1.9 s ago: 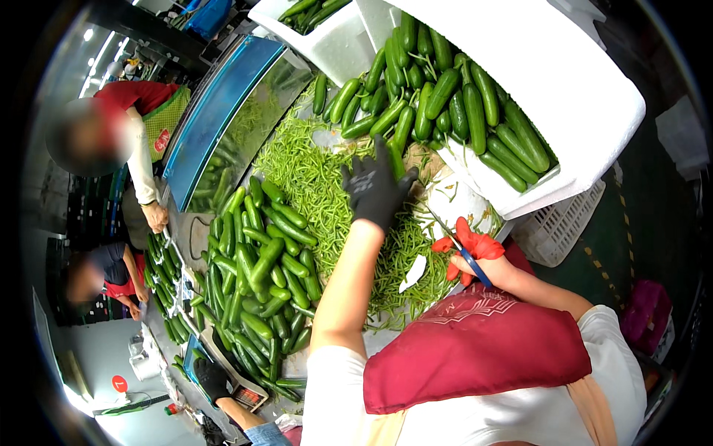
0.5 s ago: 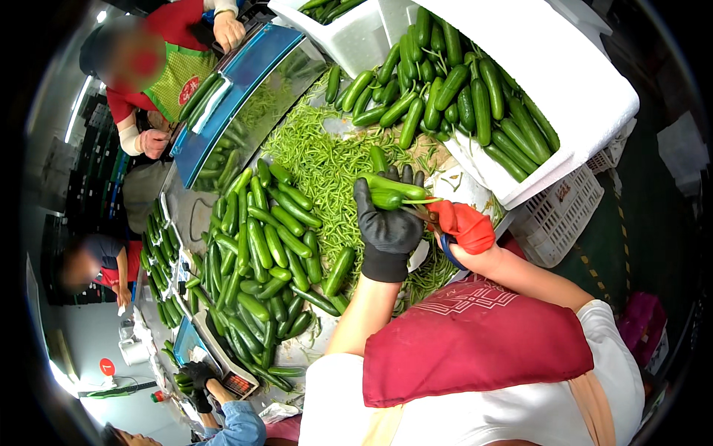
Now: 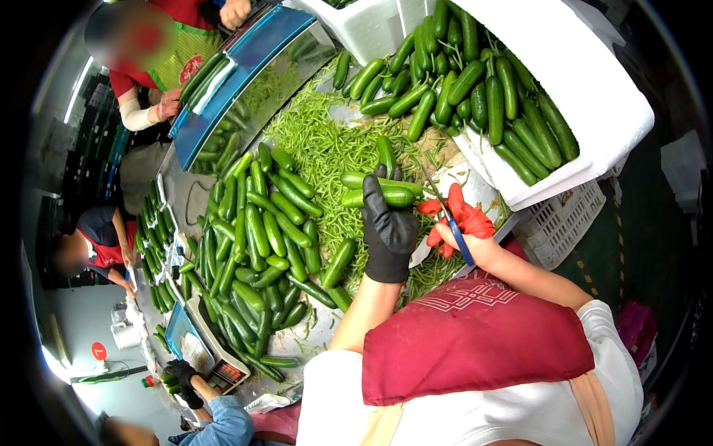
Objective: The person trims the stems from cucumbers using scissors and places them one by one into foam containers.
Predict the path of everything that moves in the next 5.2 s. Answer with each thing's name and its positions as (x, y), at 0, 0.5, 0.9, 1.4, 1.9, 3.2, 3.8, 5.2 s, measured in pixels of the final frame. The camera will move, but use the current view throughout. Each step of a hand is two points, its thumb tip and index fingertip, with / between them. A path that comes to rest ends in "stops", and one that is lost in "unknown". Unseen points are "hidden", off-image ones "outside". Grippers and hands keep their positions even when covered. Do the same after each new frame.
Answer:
blue-handled scissors: (449, 217) (458, 222) (466, 233) (459, 234) (464, 231) (463, 211) (469, 223) (458, 225)
bunch of green cucumbers: (381, 190) (337, 62) (286, 42) hidden hidden hidden hidden hidden
bunch of green cucumbers: (414, 109) (414, 109) (414, 109) (414, 109) (418, 108) (413, 180) (416, 195) (373, 191)
left hand: (365, 189)/(377, 170) (349, 37)/(372, 55) (280, 21)/(285, 20) (348, 172)/(371, 151) (423, 131)/(404, 88) (411, 209)/(399, 141) (414, 223)/(401, 157) (403, 207)/(356, 166)
right hand: (439, 224)/(430, 205) (447, 231)/(448, 188) (456, 242)/(450, 218) (452, 241)/(448, 206) (455, 241)/(451, 215) (457, 220)/(446, 201) (461, 231)/(451, 213) (451, 232)/(439, 203)

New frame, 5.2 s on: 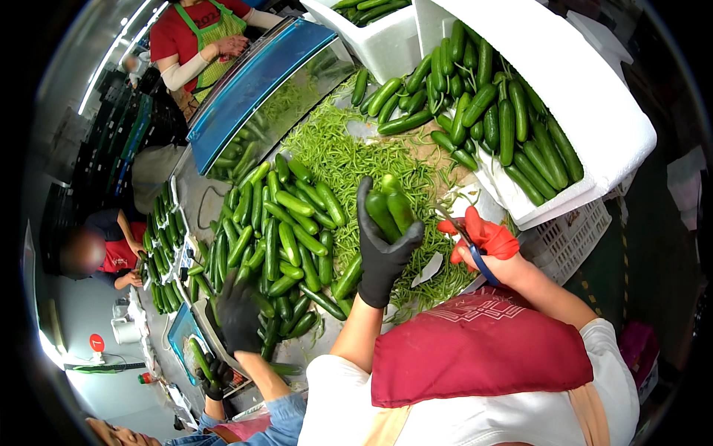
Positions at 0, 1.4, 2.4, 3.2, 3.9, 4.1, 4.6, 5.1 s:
blue-handled scissors: (468, 243) (488, 250) (486, 255) (487, 246) (468, 227) (470, 227) (476, 227) (466, 234)
bunch of green cucumbers: (474, 111) (474, 111) (465, 112) (447, 140) (438, 219) (446, 225) (427, 229) (392, 209)
left hand: (416, 225)/(373, 184) (472, 142)/(452, 104) (474, 132)/(459, 98) (443, 157)/(441, 126) (443, 238)/(426, 195) (455, 257)/(438, 198) (451, 261)/(426, 196) (358, 202)/(388, 187)
right hand: (461, 250)/(450, 222) (475, 256)/(470, 242) (475, 264)/(467, 246) (478, 255)/(473, 231) (448, 245)/(451, 201) (451, 247)/(453, 197) (460, 238)/(449, 200) (467, 239)/(458, 213)

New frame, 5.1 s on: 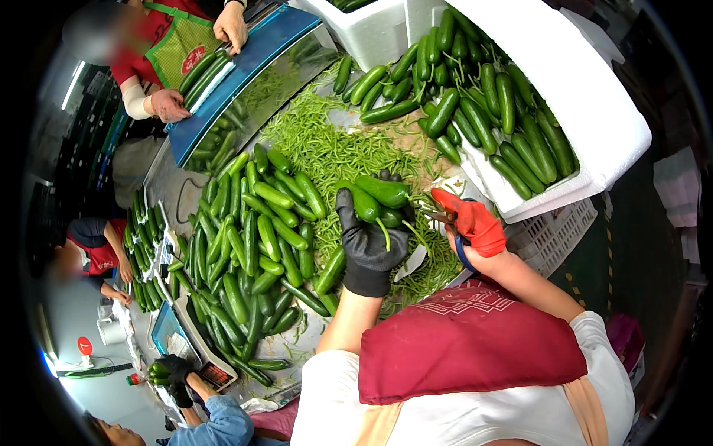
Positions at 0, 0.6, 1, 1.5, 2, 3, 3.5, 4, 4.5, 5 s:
blue-handled scissors: (452, 226) (452, 218) (449, 213) (441, 239) (443, 221) (448, 233) (445, 232) (464, 238) stops
bunch of green cucumbers: (375, 200) (368, 203) (364, 200) (341, 198) (371, 197) (376, 198) (334, 202) hidden hidden hidden
bunch of green cucumbers: (441, 114) (441, 114) (441, 114) (441, 114) (441, 114) (441, 114) (441, 114) (441, 114) (429, 108) (408, 131)
left hand: (340, 192)/(371, 177) (328, 201)/(363, 182) (322, 200)/(354, 177) (319, 208)/(317, 175) (329, 198)/(363, 181) (335, 197)/(371, 182) (293, 209)/(320, 189) (422, 140)/(420, 97) (429, 126)/(451, 116) (422, 140)/(403, 129)
right hand: (453, 231)/(445, 204) (451, 227)/(440, 203) (446, 221)/(439, 190) (429, 252)/(413, 217) (437, 230)/(428, 201) (455, 233)/(440, 213) (440, 236)/(431, 215) (456, 241)/(450, 224) (457, 246)/(454, 232) (460, 244)/(455, 227)

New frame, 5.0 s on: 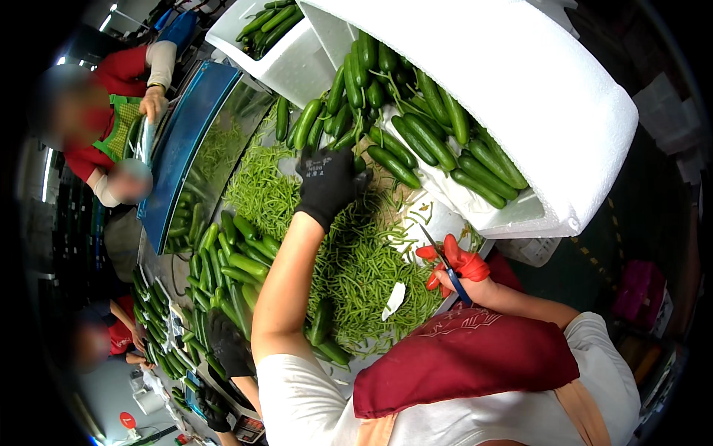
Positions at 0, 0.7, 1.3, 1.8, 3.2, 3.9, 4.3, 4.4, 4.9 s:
blue-handled scissors: (447, 266) (442, 258) (448, 258) (433, 248) (425, 263) (431, 255) (433, 253) (432, 254) (417, 250)
bunch of green cucumbers: (356, 167) (385, 167) (384, 167) (373, 227) (363, 278) hidden hidden hidden hidden
bunch of green cucumbers: (309, 125) (309, 125) (309, 125) (309, 125) (309, 125) (307, 123) (299, 132) (289, 140) (342, 250)
left hand: (372, 173)/(351, 166) (398, 162)/(394, 150) (379, 151)/(395, 153) (374, 232)/(391, 206) (378, 304)/(364, 255) (315, 146)/(293, 119) (312, 150)/(281, 118) (308, 160)/(273, 124) (365, 278)/(323, 213)
right hand: (438, 272)/(429, 255) (430, 264)/(424, 239) (439, 269)/(442, 225) (419, 264)/(413, 226) (418, 281)/(406, 273) (424, 269)/(413, 252) (427, 267)/(415, 250) (426, 268)/(413, 252) (411, 265)/(396, 233)

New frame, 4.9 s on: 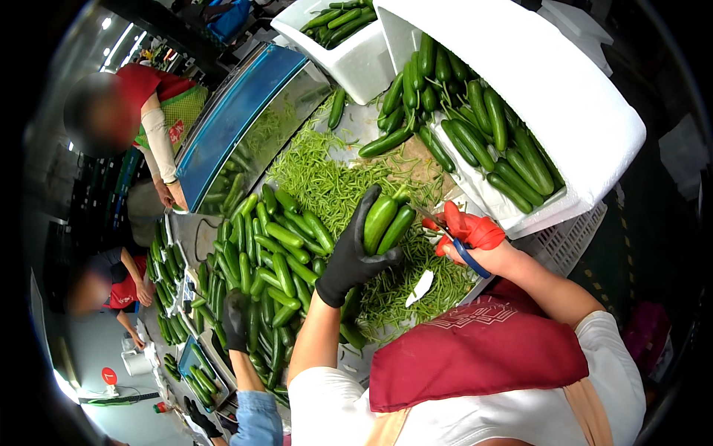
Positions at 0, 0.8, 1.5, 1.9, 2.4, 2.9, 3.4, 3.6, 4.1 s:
blue-handled scissors: (451, 237) (454, 259) (434, 248) (430, 252) (453, 251) (459, 258) (447, 258) (452, 259) (451, 254)
bunch of green cucumbers: (387, 224) (401, 245) (368, 231) (370, 234) hidden hidden hidden hidden hidden
bunch of green cucumbers: (389, 130) (389, 130) (389, 130) (389, 130) (389, 130) (393, 126) (386, 148) (387, 150) (397, 164)
left hand: (403, 253)/(374, 190) (409, 271)/(384, 219) (343, 228)/(363, 216) (346, 231)/(368, 219) (301, 204)/(290, 178) (403, 122)/(382, 99) (374, 147)/(364, 127) (388, 152)/(372, 128) (401, 182)/(394, 136)
right hand: (444, 251)/(435, 220) (445, 268)/(435, 255) (451, 249)/(443, 242) (437, 260)/(426, 242) (444, 257)/(435, 239) (452, 261)/(445, 244) (438, 262)/(431, 243) (441, 263)/(435, 244) (443, 256)/(435, 237)

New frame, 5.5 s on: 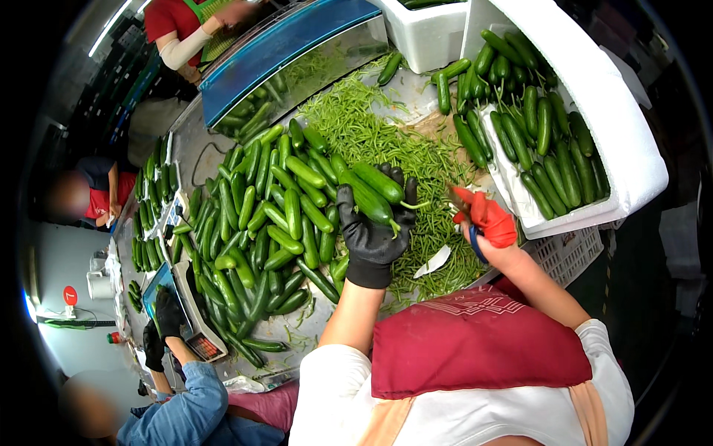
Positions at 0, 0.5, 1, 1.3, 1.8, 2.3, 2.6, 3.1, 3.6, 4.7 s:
blue-handled scissors: (468, 220) (452, 219) (455, 226) (463, 255) (469, 247) (467, 244) (467, 241) (470, 229) (484, 243) (481, 226)
bunch of green cucumbers: (371, 191) (392, 194) (399, 196) (406, 193) (419, 197) (425, 194) (416, 193) (232, 206) hidden hidden
bunch of green cucumbers: (472, 137) (472, 137) (472, 137) (472, 137) (472, 137) (472, 137) (472, 137) (472, 137) (473, 146) (457, 198)
left hand: (338, 190)/(371, 168) (360, 188)/(399, 175) (367, 188)/(403, 179) (375, 179)/(404, 172) (390, 177)/(424, 176) (396, 175)/(431, 174) (391, 175)/(416, 170) (256, 207)/(219, 192) (461, 160)/(482, 137) (450, 211)/(456, 176)
right hand: (463, 221)/(460, 192) (453, 232)/(445, 205) (450, 237)/(445, 212) (459, 270)/(442, 259) (474, 269)/(449, 268) (472, 264)/(446, 265) (468, 260)/(449, 258) (462, 244)/(454, 235) (475, 252)/(468, 231) (473, 231)/(474, 207)

